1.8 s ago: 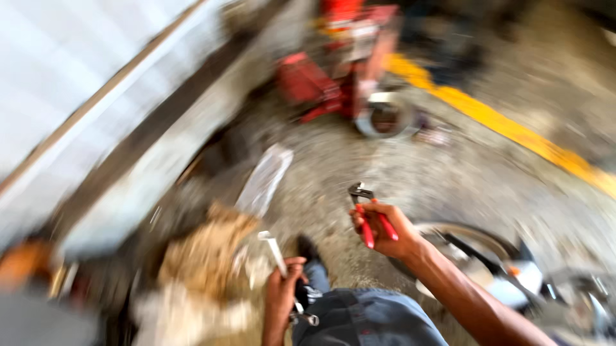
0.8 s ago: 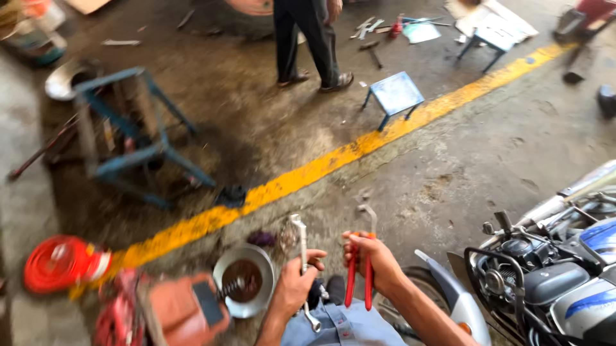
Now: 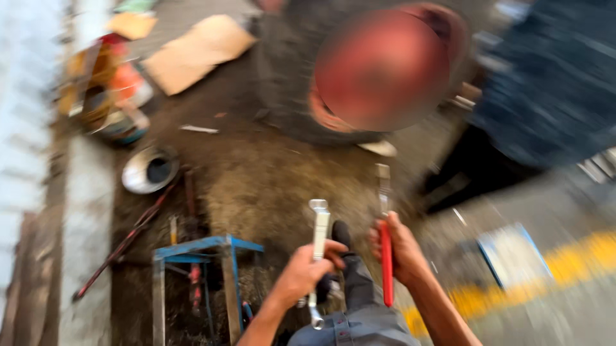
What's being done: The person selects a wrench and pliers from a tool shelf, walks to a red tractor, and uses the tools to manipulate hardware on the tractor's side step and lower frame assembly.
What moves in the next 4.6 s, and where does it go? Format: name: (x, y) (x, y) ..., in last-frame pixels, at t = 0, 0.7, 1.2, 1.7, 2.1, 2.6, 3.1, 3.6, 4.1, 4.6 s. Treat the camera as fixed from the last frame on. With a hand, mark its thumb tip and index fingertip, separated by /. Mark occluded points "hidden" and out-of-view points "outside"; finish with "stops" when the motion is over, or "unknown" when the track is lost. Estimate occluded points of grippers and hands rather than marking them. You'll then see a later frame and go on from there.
silver ring wrench: (318, 263) (183, 66) outside outside outside outside outside outside outside outside
red-handled pliers: (385, 235) (181, 17) outside outside outside outside outside outside outside outside
dark cloth with white trim: (325, 286) (193, 72) outside outside outside outside outside outside outside outside
left hand: (326, 265)/(341, 250) (188, 54)/(196, 60) outside outside outside outside outside outside outside outside
right hand: (392, 211)/(378, 224) (175, 7)/(175, 16) outside outside outside outside outside outside outside outside

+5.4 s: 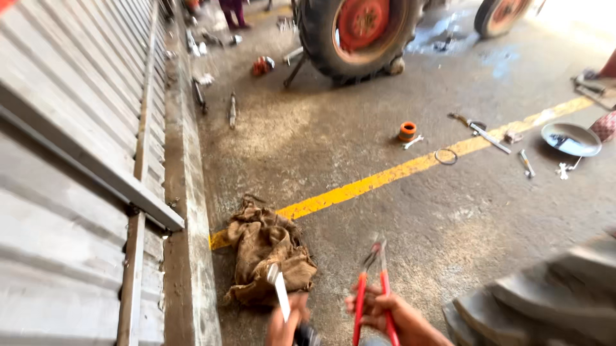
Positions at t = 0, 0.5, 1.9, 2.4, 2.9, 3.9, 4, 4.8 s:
silver ring wrench: (285, 308) (310, 107) (215, 4) outside outside outside outside outside
red-handled pliers: (373, 290) (343, 107) outside outside outside outside outside outside
dark cloth with white trim: (306, 335) (323, 163) (229, 44) outside outside outside outside outside
left hand: (298, 306)/(306, 293) (317, 105)/(322, 109) (214, 2)/(217, 5) outside outside outside outside outside
right hand: (374, 303)/(356, 289) (336, 105)/(331, 102) outside outside outside outside outside outside

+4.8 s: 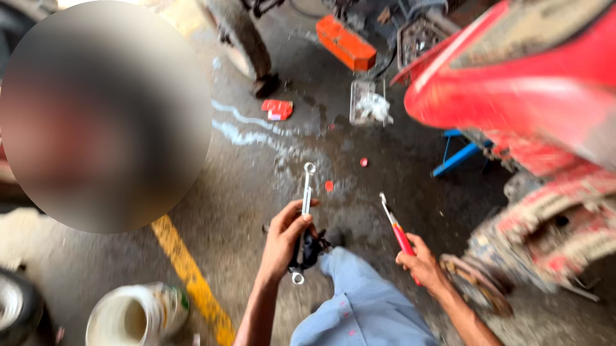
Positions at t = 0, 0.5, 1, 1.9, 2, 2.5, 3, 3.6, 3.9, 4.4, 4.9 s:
silver ring wrench: (304, 223) (291, 74) outside outside outside outside (415, 9) (382, 79) (390, 92) (384, 84) (389, 83)
red-handled pliers: (400, 235) (354, 117) (411, 38) (460, 68) stops
dark cloth with white trim: (308, 250) (299, 143) (305, 85) hidden hidden hidden (450, 47) stops
ring wrench with yellow band: hidden (451, 48) (451, 48) (429, 46) (426, 46) (414, 45) (357, 119) (387, 126) (400, 128) (397, 125) (401, 123)
left hand: (309, 216)/(316, 203) (297, 65)/(303, 70) outside/(327, 5) outside outside outside (421, 14)/(426, 13) (398, 85)/(397, 92) (399, 91)/(405, 97) (388, 82)/(404, 82) (397, 78)/(408, 80)
right hand: (398, 257)/(405, 236) (344, 119)/(358, 106) (393, 20)/(400, 24) (447, 22)/(462, 25) (444, 22)/(457, 28) (412, 29)/(403, 32) (357, 102)/(353, 101) (386, 118)/(390, 119) (391, 118)/(398, 119) stops

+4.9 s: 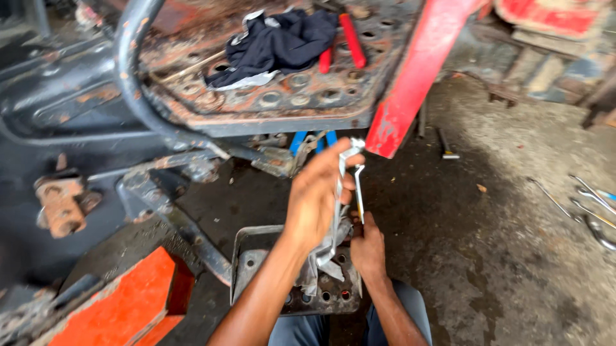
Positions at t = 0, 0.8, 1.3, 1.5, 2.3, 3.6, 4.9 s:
silver ring wrench: (338, 204) hidden hidden hidden hidden hidden (348, 154)
ring wrench with yellow band: (360, 207) (370, 207) (382, 211) (399, 208) (413, 194) (400, 206) (416, 118)
left hand: (337, 176)/(346, 146) (344, 115)/(344, 100) (357, 133)/(360, 116) (361, 122)/(352, 104) (359, 124)/(358, 128) (359, 125)/(361, 123) (347, 129)/(351, 114)
right hand: (359, 222)/(353, 214) (360, 222)/(357, 216) (369, 221)/(367, 212) (379, 213)/(375, 202) (396, 176)/(373, 176) (412, 136)/(391, 147) (408, 124)/(398, 122)

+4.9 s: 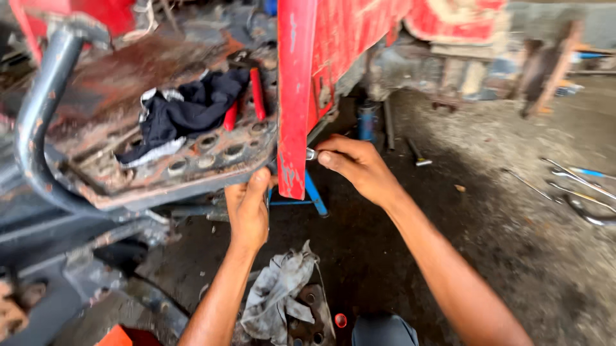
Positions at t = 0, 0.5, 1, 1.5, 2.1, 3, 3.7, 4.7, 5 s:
silver ring wrench: (269, 197) (274, 204) (275, 207) (270, 210) (272, 214) (273, 210) (277, 204) (272, 214) (275, 210)
ring wrench with yellow band: (313, 154) (317, 217) (310, 150) (332, 200) (341, 137) (322, 222) (319, 222) (363, 133) (327, 203)
right hand: (322, 156)/(316, 154) (321, 178)/(306, 183) (321, 148)/(316, 146) (333, 164)/(324, 164) (327, 149)/(322, 145) (309, 152)/(302, 163) (312, 152)/(299, 159) (311, 151)/(314, 153) (319, 145)/(313, 164)

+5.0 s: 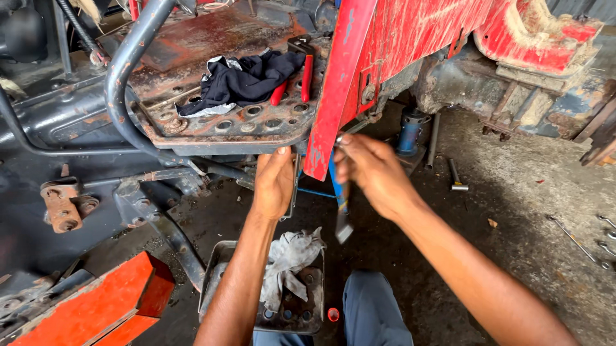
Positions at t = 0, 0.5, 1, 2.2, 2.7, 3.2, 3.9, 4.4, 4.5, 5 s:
silver ring wrench: (295, 185) (295, 185) (296, 183) (303, 182) (303, 186) (323, 196) (304, 189) stops
ring wrench with yellow band: (342, 190) (399, 114) (327, 204) (331, 208) (360, 170) (389, 122) (336, 207) (337, 197) (326, 206) (349, 196)
left hand: (282, 147)/(297, 127) (282, 145)/(301, 135) (283, 149)/(300, 133) (282, 146)/(306, 144) (278, 141)/(293, 146) (283, 147)/(301, 138) (284, 148)/(303, 154) (284, 145)/(300, 142) (283, 143)/(303, 139) (279, 146)/(296, 145)
right hand: (348, 137)/(338, 153) (347, 138)/(346, 137) (341, 140)/(327, 157) (344, 136)/(334, 156) (351, 135)/(344, 146) (343, 140)/(350, 137) (338, 141)/(325, 161) (343, 142)/(330, 160) stops

